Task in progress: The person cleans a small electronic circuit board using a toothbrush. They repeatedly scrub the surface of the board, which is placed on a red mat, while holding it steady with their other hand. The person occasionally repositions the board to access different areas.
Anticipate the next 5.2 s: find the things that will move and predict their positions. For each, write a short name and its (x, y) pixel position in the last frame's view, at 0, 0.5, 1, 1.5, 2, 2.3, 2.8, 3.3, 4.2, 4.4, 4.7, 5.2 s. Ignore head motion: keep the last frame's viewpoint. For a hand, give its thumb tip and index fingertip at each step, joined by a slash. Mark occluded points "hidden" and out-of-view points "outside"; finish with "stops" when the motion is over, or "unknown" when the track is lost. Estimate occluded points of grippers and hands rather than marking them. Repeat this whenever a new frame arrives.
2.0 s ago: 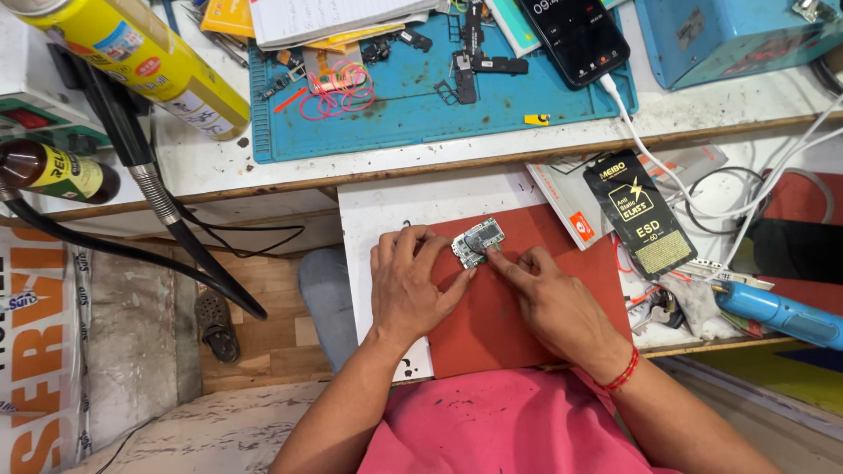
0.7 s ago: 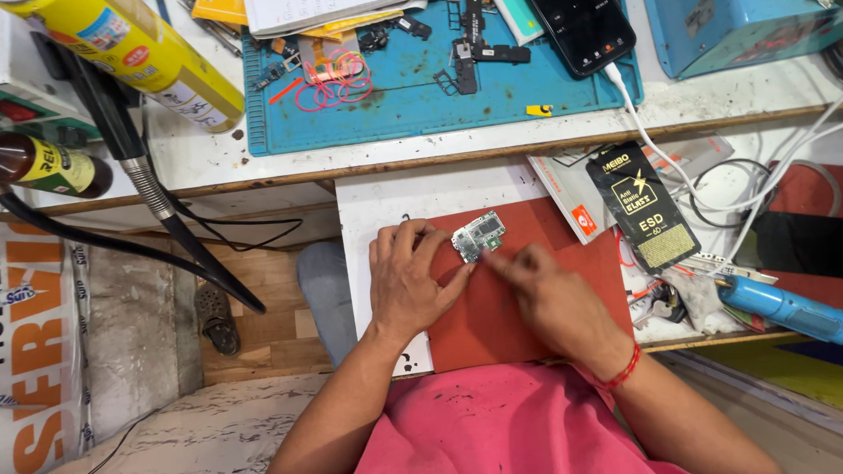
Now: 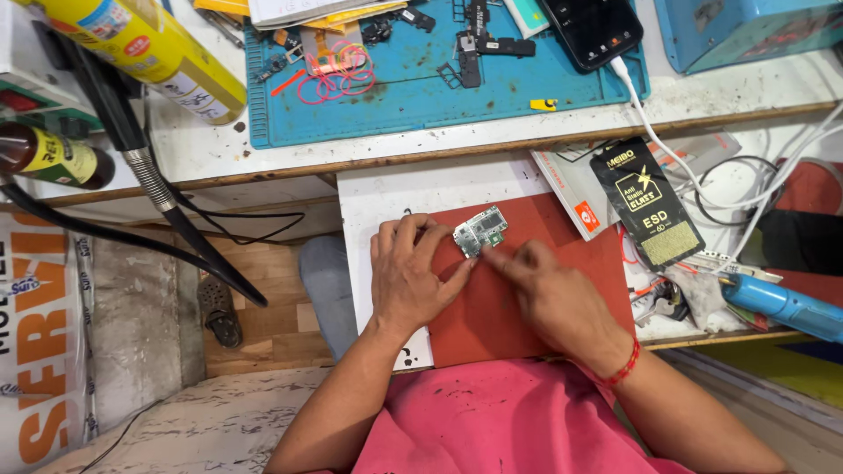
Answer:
purple toothbrush: (483, 253) (496, 248) (511, 237) (503, 224) (490, 247) (462, 288) (475, 297) (451, 233) (437, 227) (447, 235) (442, 236) (451, 232)
left hand: (468, 265)/(449, 234) (471, 266)/(450, 235) (469, 269)/(450, 236) (471, 267)/(452, 234) (470, 270)/(460, 250) (459, 264)/(476, 286) (465, 325)/(482, 285) (428, 279)/(443, 240) (424, 266)/(437, 237) (427, 274)/(441, 245) (431, 270)/(440, 241) (432, 270)/(446, 237)
right hand: (528, 280)/(492, 239) (531, 270)/(500, 236) (534, 272)/(506, 238) (530, 274)/(501, 235) (507, 272)/(495, 243) (492, 299)/(496, 260) (517, 275)/(501, 254) (489, 249)/(494, 207) (496, 248)/(491, 215) stops

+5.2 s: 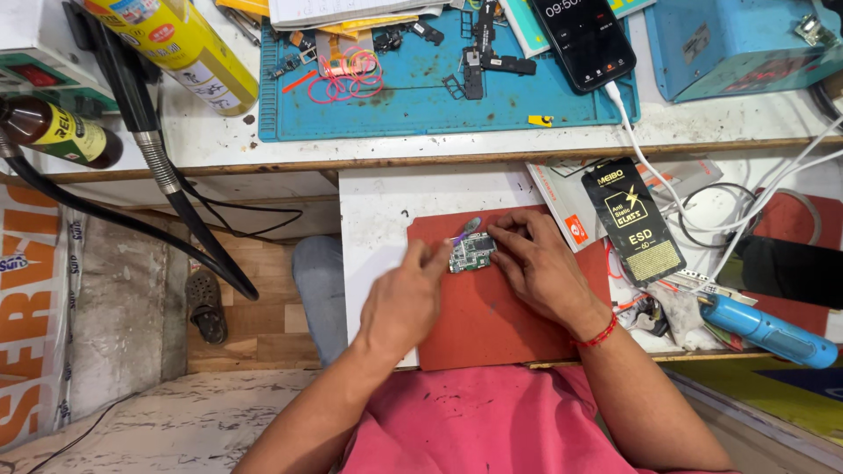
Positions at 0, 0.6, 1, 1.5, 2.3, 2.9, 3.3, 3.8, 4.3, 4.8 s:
purple toothbrush: (452, 242) (456, 263) (459, 265) (465, 268) (451, 253) (460, 271) (451, 242) (456, 248) (465, 285) (465, 272)
left hand: (431, 278)/(447, 247) (427, 296)/(451, 262) (432, 291)/(455, 258) (434, 293)/(459, 260) (429, 286)/(447, 260) (425, 301)/(454, 270) (429, 280)/(448, 253) (427, 297)/(445, 259) (439, 314)/(455, 273) (435, 309)/(453, 276)

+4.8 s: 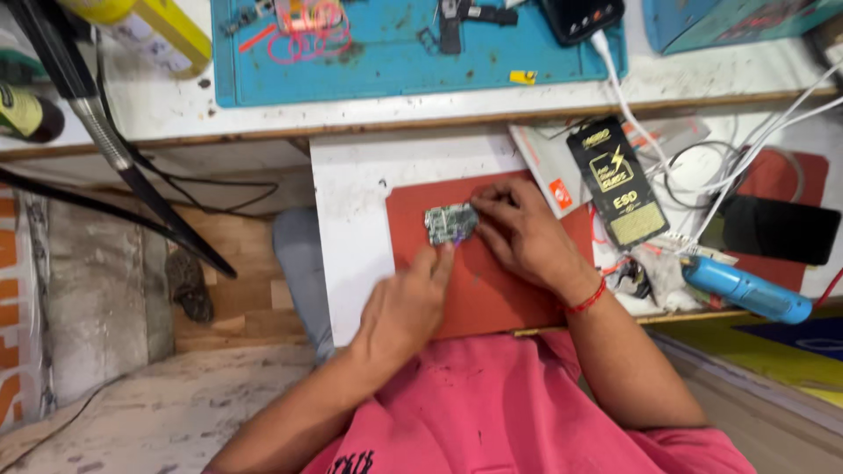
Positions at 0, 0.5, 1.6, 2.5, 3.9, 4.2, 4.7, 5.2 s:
purple toothbrush: (452, 242) (449, 239) (426, 223) (438, 237) (418, 231) (426, 235) (436, 245) (448, 256)
left hand: (423, 282)/(440, 246) (426, 276)/(438, 239) (416, 263)/(424, 228) (422, 274)/(433, 241) (407, 272)/(414, 239) (410, 274)/(421, 240) (414, 279)/(426, 244) (423, 286)/(440, 251)

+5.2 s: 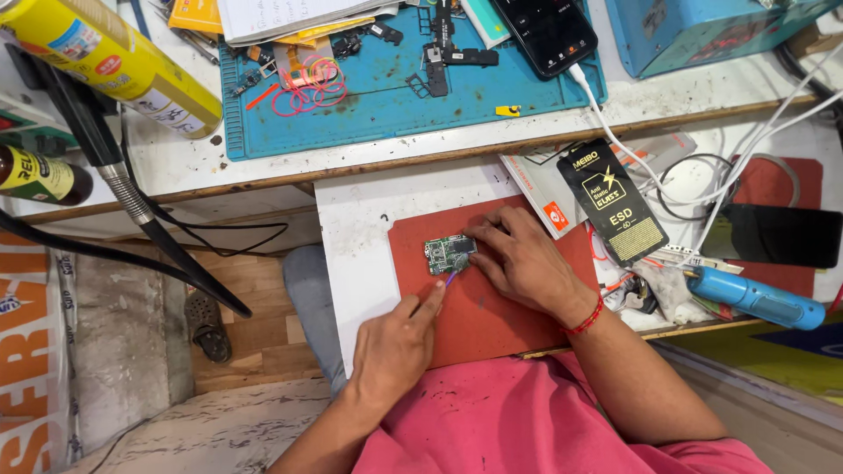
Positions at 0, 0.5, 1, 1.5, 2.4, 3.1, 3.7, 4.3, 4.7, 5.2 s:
purple toothbrush: (447, 282) (446, 280) (446, 279) (442, 275) (439, 270) (427, 260) (428, 288) (518, 273) (479, 268) (491, 250)
left hand: (423, 311)/(438, 278) (422, 307)/(438, 276) (426, 308)/(438, 275) (420, 306)/(432, 277) (421, 306)/(432, 276) (412, 297)/(419, 263) (424, 290)/(432, 274) (460, 300)/(451, 286) (445, 277)/(421, 239) (448, 282)/(426, 243)
right hand: (478, 259)/(470, 231) (477, 260)/(469, 229) (476, 259)/(470, 229) (477, 259)/(469, 229) (475, 257)/(466, 230) (476, 259)/(465, 232) (462, 289)/(456, 259) (493, 287)/(495, 270) (510, 304)/(479, 263) (517, 294)/(484, 257)

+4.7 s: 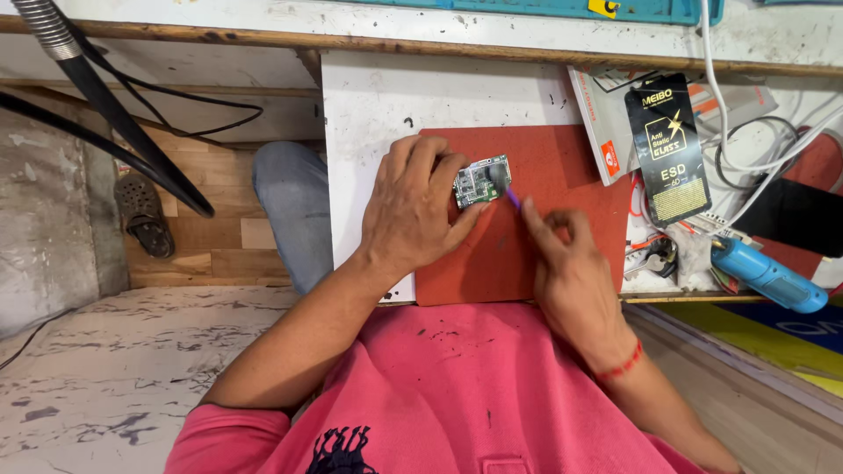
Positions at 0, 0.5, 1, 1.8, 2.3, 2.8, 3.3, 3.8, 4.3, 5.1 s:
small green circuit board: (481, 182) (490, 185) (491, 179) (473, 180) (491, 176) (491, 161) (489, 162) (496, 160) stops
purple toothbrush: (519, 203) (536, 183) (529, 202) (500, 203) (528, 187) (534, 156) (528, 161) (498, 188) (511, 197) (502, 198)
left hand: (480, 208)/(461, 157) (481, 215)/(466, 164) (486, 211)/(466, 175) (482, 206)/(467, 165) (485, 209)/(471, 161) (493, 198)/(470, 154) (492, 196)/(468, 152) (488, 195)/(469, 151) (494, 202)/(474, 135) (488, 199)/(473, 157)
right hand: (547, 248)/(522, 196) (554, 238)/(528, 190) (557, 255)/(536, 205) (547, 243)/(519, 192) (551, 236)/(532, 189) (546, 217)/(521, 169) (556, 222)/(527, 173) (547, 229)/(518, 179) (556, 237)/(516, 191) (551, 234)/(523, 186)

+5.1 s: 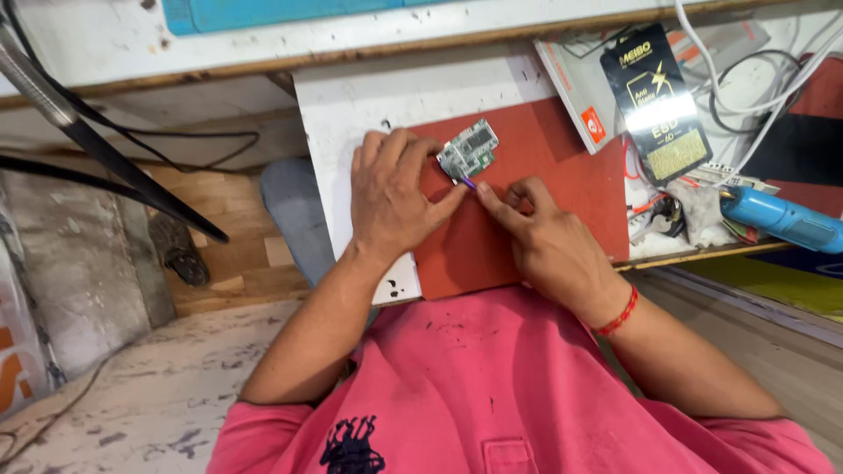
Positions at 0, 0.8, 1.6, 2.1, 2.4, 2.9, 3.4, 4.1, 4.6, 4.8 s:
purple toothbrush: (474, 187) (487, 157) (471, 182) (467, 173) (469, 179) (483, 161) (506, 129) (494, 147) (469, 182) (477, 162)
left hand: (460, 190)/(436, 153) (464, 188)/(432, 155) (457, 184)/(426, 146) (456, 186)/(426, 151) (457, 184)/(426, 139) (458, 188)/(427, 143) (460, 188)/(426, 144) (461, 192)/(428, 152) (457, 190)/(431, 153) (455, 179)/(429, 138)
right hand: (530, 214)/(491, 172) (530, 202)/(495, 161) (516, 207)/(476, 166) (520, 205)/(481, 162) (522, 205)/(484, 165) (522, 187)/(488, 149) (534, 193)/(498, 153) (529, 201)/(491, 162) (523, 209)/(478, 171) (526, 207)/(482, 167)

